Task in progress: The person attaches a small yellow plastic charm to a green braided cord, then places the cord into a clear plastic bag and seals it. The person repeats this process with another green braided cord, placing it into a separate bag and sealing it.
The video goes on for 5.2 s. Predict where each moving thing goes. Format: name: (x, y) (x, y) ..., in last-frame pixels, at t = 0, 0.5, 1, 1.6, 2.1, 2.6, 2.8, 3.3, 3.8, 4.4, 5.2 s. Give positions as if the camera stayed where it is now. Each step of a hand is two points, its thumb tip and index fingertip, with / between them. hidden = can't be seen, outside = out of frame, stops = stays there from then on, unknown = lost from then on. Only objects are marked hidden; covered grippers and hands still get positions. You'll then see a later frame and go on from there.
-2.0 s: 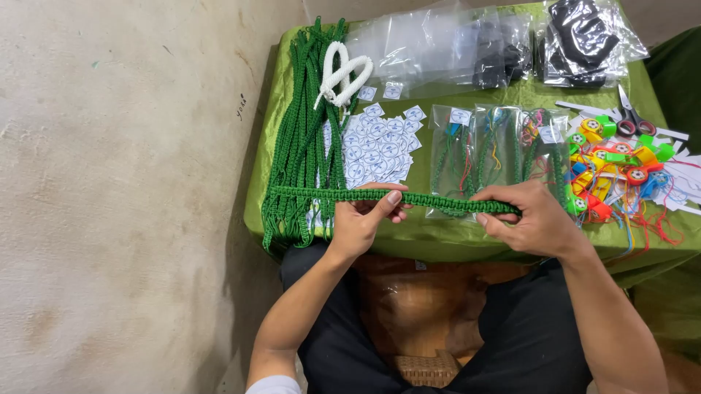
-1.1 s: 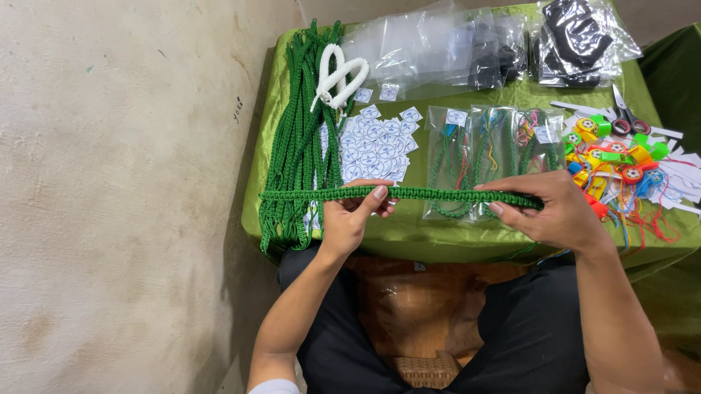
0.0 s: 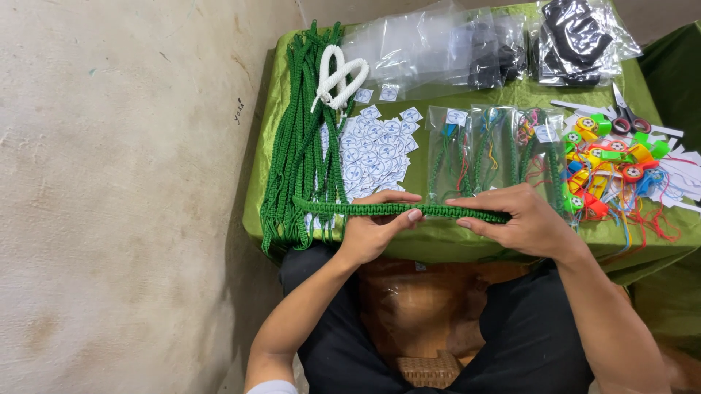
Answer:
green braided cord: (418, 210) (421, 209) (423, 205) (426, 201) (425, 198) (428, 194) (428, 195) (425, 193) (435, 188) (388, 248) (371, 210)
left hand: (417, 212)/(420, 200) (411, 207)/(414, 203) (406, 205)/(408, 198) (402, 200)/(404, 195) (397, 198)/(400, 193) (394, 195)/(398, 190) (393, 196)/(397, 191) (391, 196)/(396, 189) (320, 173)/(367, 170) (300, 166)/(325, 164) (370, 194)/(364, 216)
right hand: (461, 226)/(446, 203) (472, 223)/(461, 198) (484, 223)/(474, 199) (493, 215)/(482, 191) (514, 216)/(505, 187) (524, 211)/(515, 185) (533, 204)/(522, 185) (535, 195)/(541, 180) (567, 181)/(580, 170) (517, 295)/(509, 295) (613, 144)/(616, 141)

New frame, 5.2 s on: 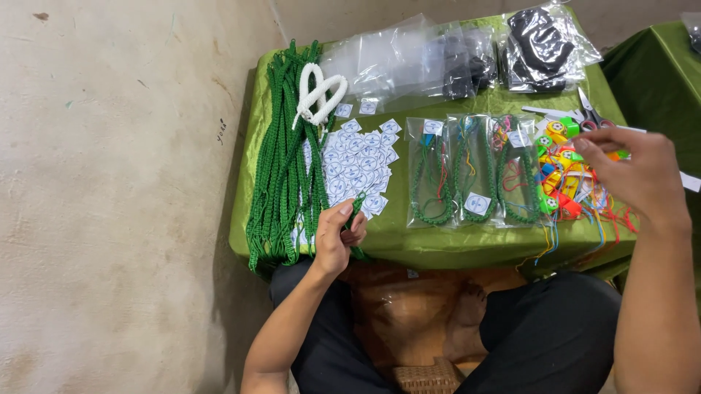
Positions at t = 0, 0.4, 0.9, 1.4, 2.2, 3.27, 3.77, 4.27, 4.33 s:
yellow whistle with red string: (556, 132) (556, 132) (556, 132) (556, 132) (548, 127) (553, 127) (547, 119) (551, 113) (561, 98)
right hand: (578, 145)/(581, 142) (559, 114)/(567, 115) (540, 128)/(560, 118) (565, 137)/(562, 127) (554, 127)/(560, 128) (579, 98)/(576, 88) (594, 123)/(572, 101) (549, 113)/(550, 108) (556, 101)/(558, 94)

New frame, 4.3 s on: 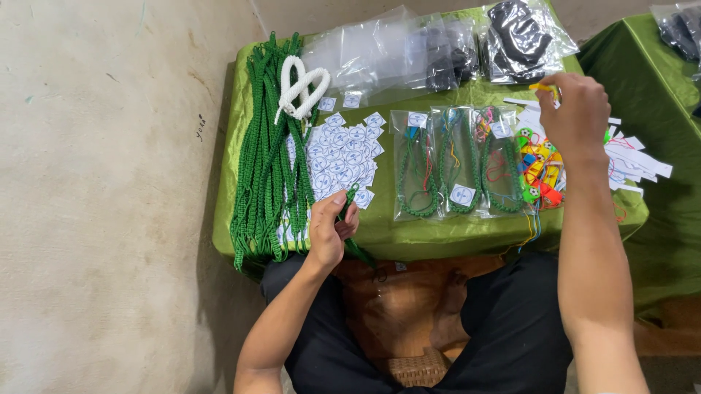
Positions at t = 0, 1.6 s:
green braided cord: (344, 214) (388, 217)
yellow whistle with red string: (544, 90) (665, 32)
left hand: (344, 196)/(343, 220) (409, 213)/(389, 216)
right hand: (538, 93)/(540, 86) outside/(700, 27)

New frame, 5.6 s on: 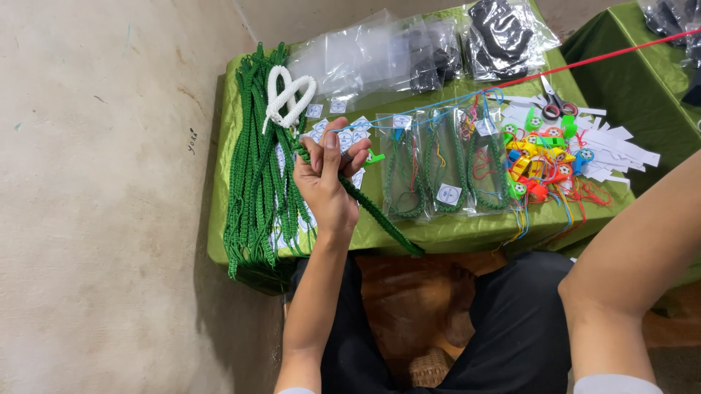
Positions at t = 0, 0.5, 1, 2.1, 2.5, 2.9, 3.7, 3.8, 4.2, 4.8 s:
green braided cord: (359, 198) (382, 205) (295, 215) (372, 224) (350, 194) (366, 222) (409, 217) (412, 225) (407, 234) (421, 246)
yellow whistle with red string: hidden (611, 23) hidden (441, 159) (594, 53) (527, 75) (417, 110) (398, 117) (373, 131) (365, 139)
green whistle with blue string: (375, 159) (405, 184) (258, 164) (396, 179) (532, 48) (551, 93) (530, 123) stops
left hand: (329, 136)/(322, 165) (373, 152)/(360, 176) (213, 170)/(225, 198) (367, 167)/(349, 199) (383, 177)/(358, 207) (367, 182)/(373, 201) (448, 221)/(417, 229) (457, 227)/(432, 233) (433, 219)/(418, 228) (439, 222)/(420, 236)

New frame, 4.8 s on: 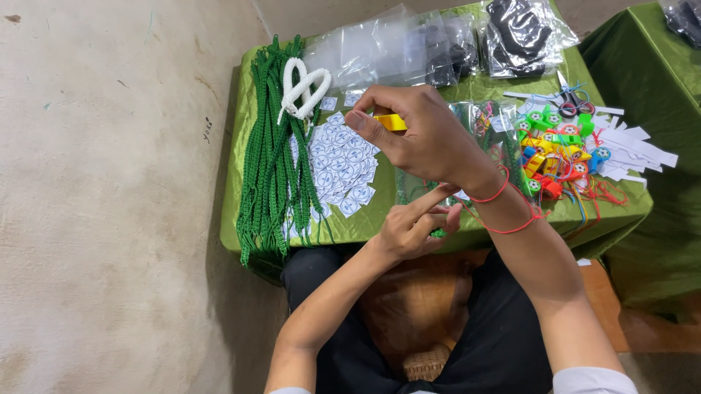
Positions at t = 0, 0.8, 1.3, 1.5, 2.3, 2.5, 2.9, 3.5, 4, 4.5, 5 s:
green braided cord: (437, 233) (451, 251) (396, 226) (384, 220) (342, 199) (351, 201) (367, 207) (371, 214) (399, 186) (405, 186) (398, 187)
yellow whistle with red string: (390, 121) (425, 78) (496, 55) (523, 59) (471, 133) (446, 154) (442, 153) (435, 151) stops
left hand: (456, 210)/(437, 224) (475, 243)/(457, 245) (437, 221)/(405, 235) (413, 207)/(399, 217) (376, 175)/(356, 201) (398, 192)/(366, 211) (412, 211)/(376, 220) (378, 180)/(384, 204) (394, 185)/(402, 215) (399, 188)/(404, 221) (399, 188)/(394, 212)
right hand: (348, 120)/(357, 128) (387, 66)/(396, 88) (463, 44)/(465, 61) (491, 49)/(489, 62) (463, 143)/(466, 135) (446, 139)/(441, 130) (422, 198)/(409, 188) (443, 169)/(439, 161) (419, 179)/(416, 167) (417, 188)/(416, 172) (410, 188)/(404, 184)

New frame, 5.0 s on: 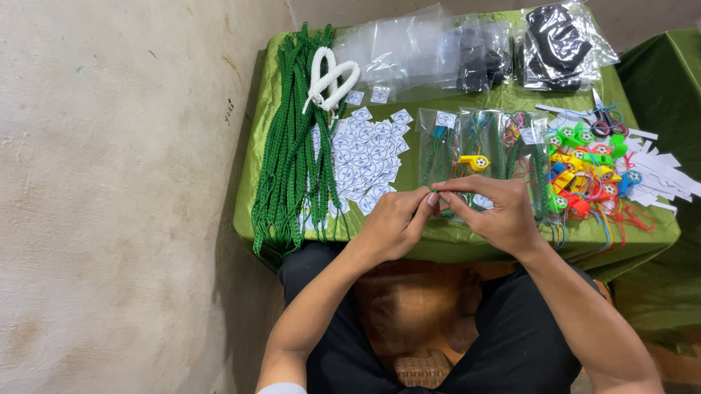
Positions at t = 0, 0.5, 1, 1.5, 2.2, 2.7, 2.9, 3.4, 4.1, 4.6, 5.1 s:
green braided cord: (433, 192) (422, 178) (415, 174) (414, 179) (397, 238) (387, 234) (379, 224) (415, 205) (417, 218) (416, 208) (420, 214)
yellow whistle with red string: (474, 162) (469, 159) (437, 182) (424, 186) (444, 195) (407, 164) (421, 171) (428, 198) (436, 235) (446, 228) (450, 224)
left hand: (435, 193)/(426, 216) (424, 187)/(426, 188) (412, 179)/(427, 170) (408, 181)/(424, 191) (415, 179)/(428, 199) (398, 164)/(412, 160) (405, 167)/(418, 161) (440, 200)/(441, 197) (442, 222)/(445, 223) (445, 211)/(447, 203) (447, 211)/(449, 201)
right hand: (443, 193)/(439, 189) (485, 168)/(490, 165) (587, 128)/(599, 126) (631, 118)/(640, 112) (439, 204)/(423, 179) (429, 199)/(417, 195) (443, 200)/(435, 198) (478, 177)/(471, 179) (451, 215)/(446, 209) (452, 203)/(450, 202) (458, 198)/(456, 199)

